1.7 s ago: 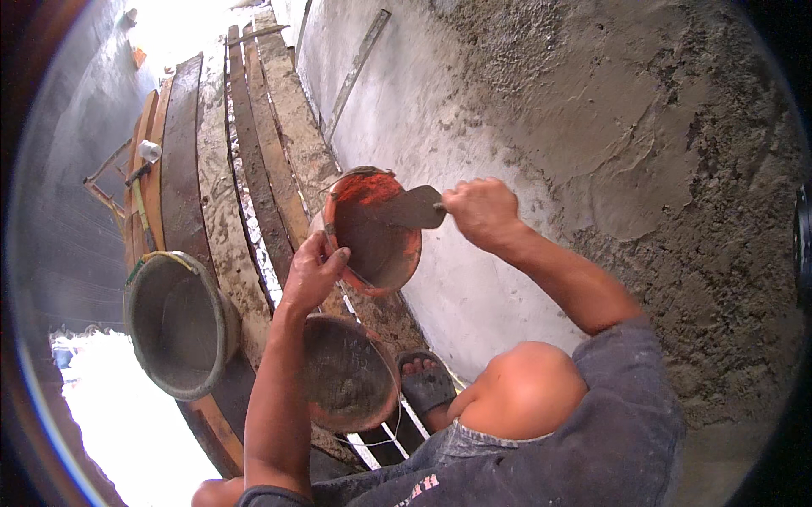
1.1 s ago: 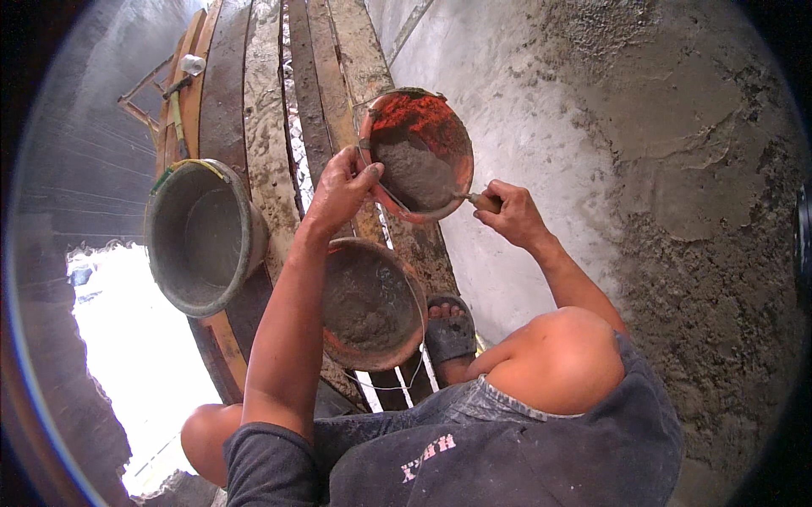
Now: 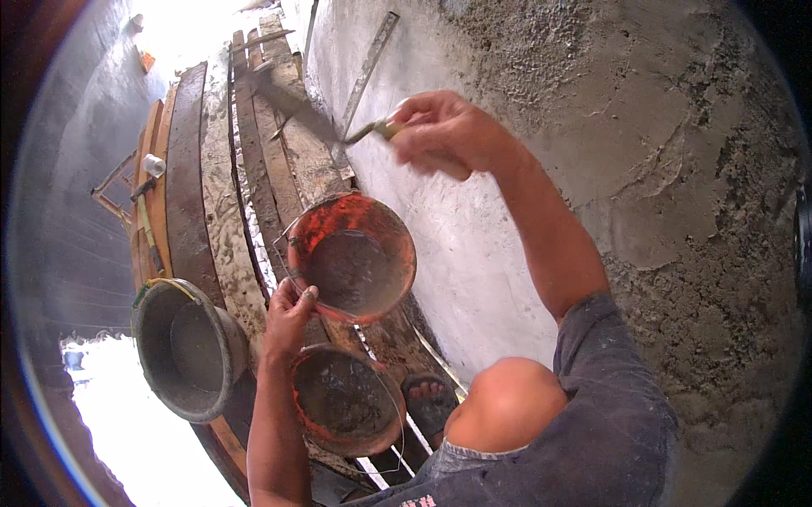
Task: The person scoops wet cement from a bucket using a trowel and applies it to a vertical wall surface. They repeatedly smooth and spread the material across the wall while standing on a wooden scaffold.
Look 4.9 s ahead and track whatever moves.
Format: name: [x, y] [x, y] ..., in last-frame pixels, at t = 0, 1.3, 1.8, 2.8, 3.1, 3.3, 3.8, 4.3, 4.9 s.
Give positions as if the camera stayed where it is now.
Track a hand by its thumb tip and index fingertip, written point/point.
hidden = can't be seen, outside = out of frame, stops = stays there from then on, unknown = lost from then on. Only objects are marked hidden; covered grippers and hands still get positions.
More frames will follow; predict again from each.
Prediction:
orange cement bucket: [350, 257] [387, 264] [382, 253] [367, 254] [365, 258] [380, 254] [396, 275] [382, 259] [356, 229]
wooden-handled steel trowel: [324, 129] [412, 269] [401, 272] [303, 217] [710, 98] [601, 192] [426, 239] [401, 280] [363, 315]
left hand: [313, 287]/[310, 292] [363, 287]/[353, 287] [342, 281]/[339, 282] [329, 277]/[322, 282] [338, 279]/[332, 285] [349, 272]/[344, 274] [372, 291]/[359, 285] [339, 278]/[337, 272] [304, 288]/[302, 270]
right hand: [403, 137]/[399, 133] [439, 271]/[443, 266] [442, 291]/[454, 289] [485, 257]/[471, 204] [703, 159]/[702, 164] [628, 243]/[637, 239] [452, 258]/[454, 253] [437, 298]/[446, 289] [448, 350]/[457, 322]

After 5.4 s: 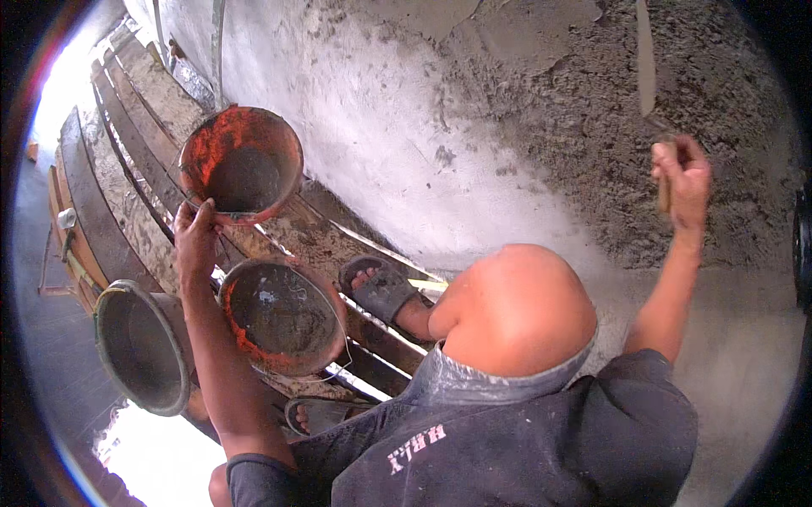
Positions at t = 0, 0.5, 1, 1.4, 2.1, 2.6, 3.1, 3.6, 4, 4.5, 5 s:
wooden-handled steel trowel: [647, 91] [524, 166] [429, 38] outside [369, 151] [524, 109] [519, 104] [559, 140] [534, 123] [511, 129] outside
right hand: [642, 146]/[645, 142] [557, 162]/[557, 153] [457, 23]/[463, 17] outside [436, 151]/[430, 144] [546, 126]/[554, 120] [556, 112]/[565, 101] [581, 159]/[593, 166] [559, 142]/[573, 149] [541, 125]/[549, 118] outside

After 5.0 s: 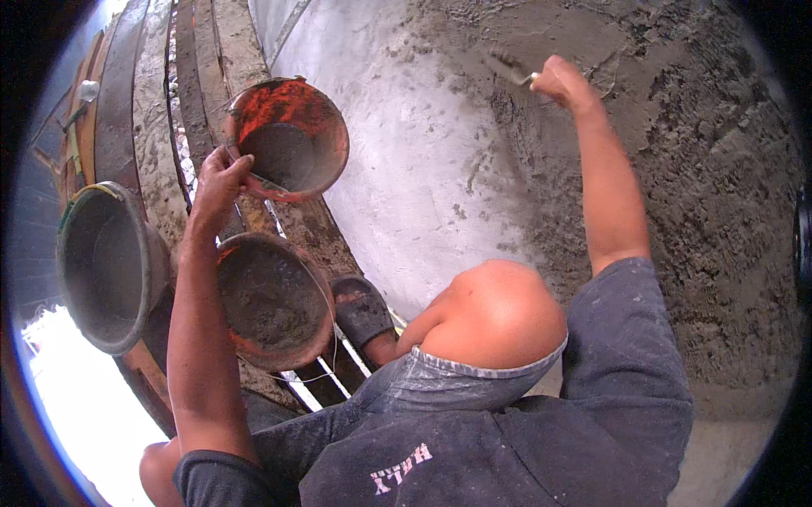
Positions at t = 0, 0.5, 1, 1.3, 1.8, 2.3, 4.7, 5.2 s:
orange cement bucket: [287, 139] [291, 141] [294, 149] [313, 149] [303, 150] [307, 145] hidden hidden
wooden-handled steel trowel: [515, 74] [344, 124] [318, 152] [347, 121] [310, 160] [332, 107] hidden hidden
left hand: [249, 154]/[246, 157] [267, 153]/[264, 152] [262, 168]/[257, 163] [294, 165]/[284, 159] [271, 166]/[267, 161] [278, 160]/[271, 157] unknown
right hand: [537, 84]/[549, 86] [402, 122]/[404, 116] [351, 153]/[356, 149] [368, 132]/[373, 131] [351, 171]/[353, 172] [364, 118]/[367, 116] unknown

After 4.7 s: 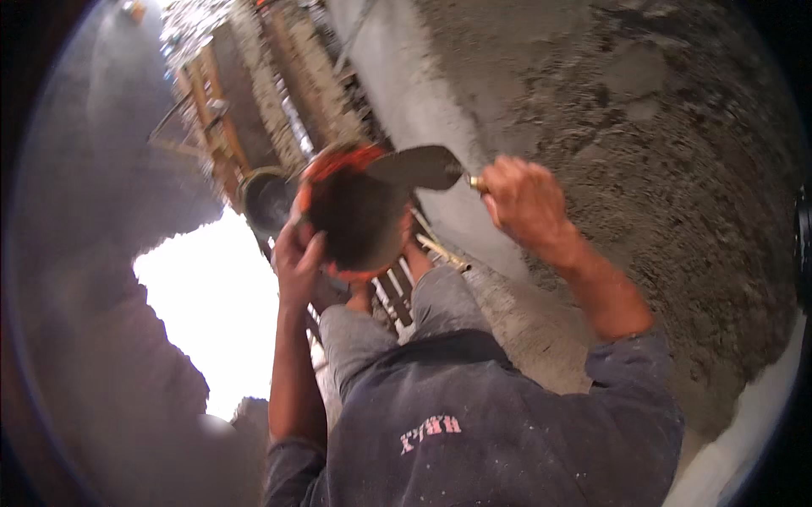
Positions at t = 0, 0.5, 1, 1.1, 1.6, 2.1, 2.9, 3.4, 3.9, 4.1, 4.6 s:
orange cement bucket: [353, 212] [328, 218] [299, 206] [301, 216] [328, 232] [387, 214] [298, 203] [304, 231] [351, 206] [370, 216] [322, 233]
wooden-handled steel trowel: [435, 169] [373, 224] [342, 220] [349, 232] [666, 158] [440, 153] [346, 219] [520, 175] [546, 167] [433, 156] [379, 226]
left hand: [316, 241]/[310, 239] [298, 233]/[284, 246] [259, 249]/[250, 253] [258, 259]/[252, 268] [288, 265]/[280, 273] [343, 224]/[328, 227] [237, 241]/[232, 251] [250, 270]/[247, 288] [294, 226]/[283, 245] [313, 217]/[300, 229] [277, 232]/[262, 251]
right hand: [493, 188]/[500, 183] [400, 224]/[404, 211] [408, 247]/[410, 227] [416, 256]/[417, 237] [675, 200]/[676, 203] [486, 173]/[488, 170] [404, 258]/[412, 240] [549, 204]/[549, 199] [605, 222]/[608, 209] [494, 188]/[498, 180] [415, 236]/[409, 221]

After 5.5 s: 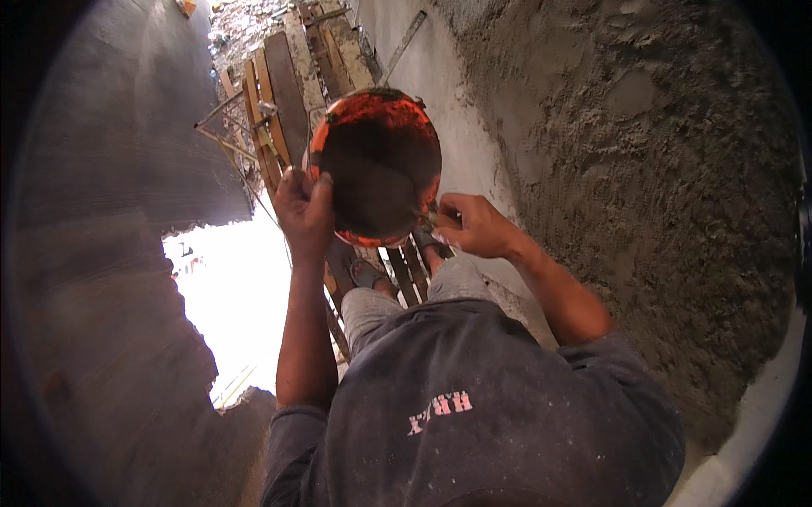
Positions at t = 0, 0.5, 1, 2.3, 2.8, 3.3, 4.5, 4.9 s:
orange cement bucket: [374, 167] [377, 167] [374, 182] [382, 155] [386, 162] [436, 156] [438, 173] [413, 148]
wooden-handled steel trowel: [398, 200] [411, 194] [740, 166] [399, 199] [586, 167] [634, 174] [450, 179] [419, 199]
left hand: [324, 174]/[315, 190] [312, 183]/[306, 197] [321, 189]/[309, 206] [328, 165]/[323, 183] [308, 176]/[301, 191] [379, 147]/[363, 168] [409, 163]/[392, 179] [370, 161]/[356, 183]
right hand: [438, 233]/[440, 221] [473, 236]/[473, 219] [743, 215]/[740, 215] [436, 227]/[440, 216] [620, 201]/[613, 195] [654, 251]/[652, 237] [473, 199]/[477, 199] [451, 233]/[447, 228]

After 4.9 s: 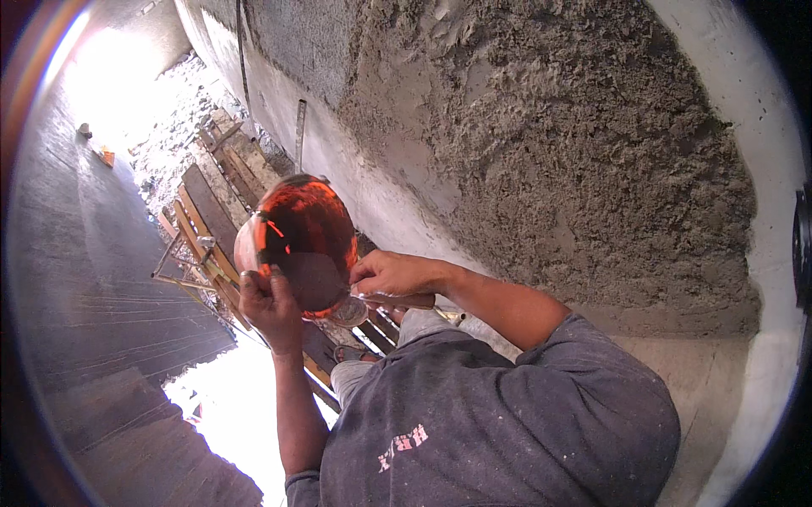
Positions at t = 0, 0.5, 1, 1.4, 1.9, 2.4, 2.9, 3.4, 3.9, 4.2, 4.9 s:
orange cement bucket: [298, 248] [292, 237] [308, 224] [326, 229] [321, 276] [317, 280] [314, 292] [322, 284] [319, 297] [316, 294] [318, 277]
wooden-handled steel trowel: [325, 284] [339, 234] [475, 106] [604, 154] [544, 94] [587, 44] [578, 88] [619, 41] [528, 87] [542, 28] [495, 62]
left hand: [272, 272]/[269, 293] [243, 275]/[243, 283] [249, 261]/[248, 262] [275, 251]/[270, 268] [276, 296]/[272, 311] [276, 303]/[271, 321] [277, 314]/[273, 332] [281, 307]/[276, 327] [286, 320]/[280, 336] [282, 319]/[276, 336] [280, 295]/[278, 304]
right hand: [360, 300]/[359, 296] [398, 267]/[395, 254] [547, 165]/[533, 145] [617, 195]/[617, 195] [554, 126]/[563, 122] [601, 71]/[614, 78] [594, 108]/[603, 107] [640, 64]/[650, 69] [554, 109]/[554, 106] [564, 54]/[571, 60] [528, 122]/[534, 131]

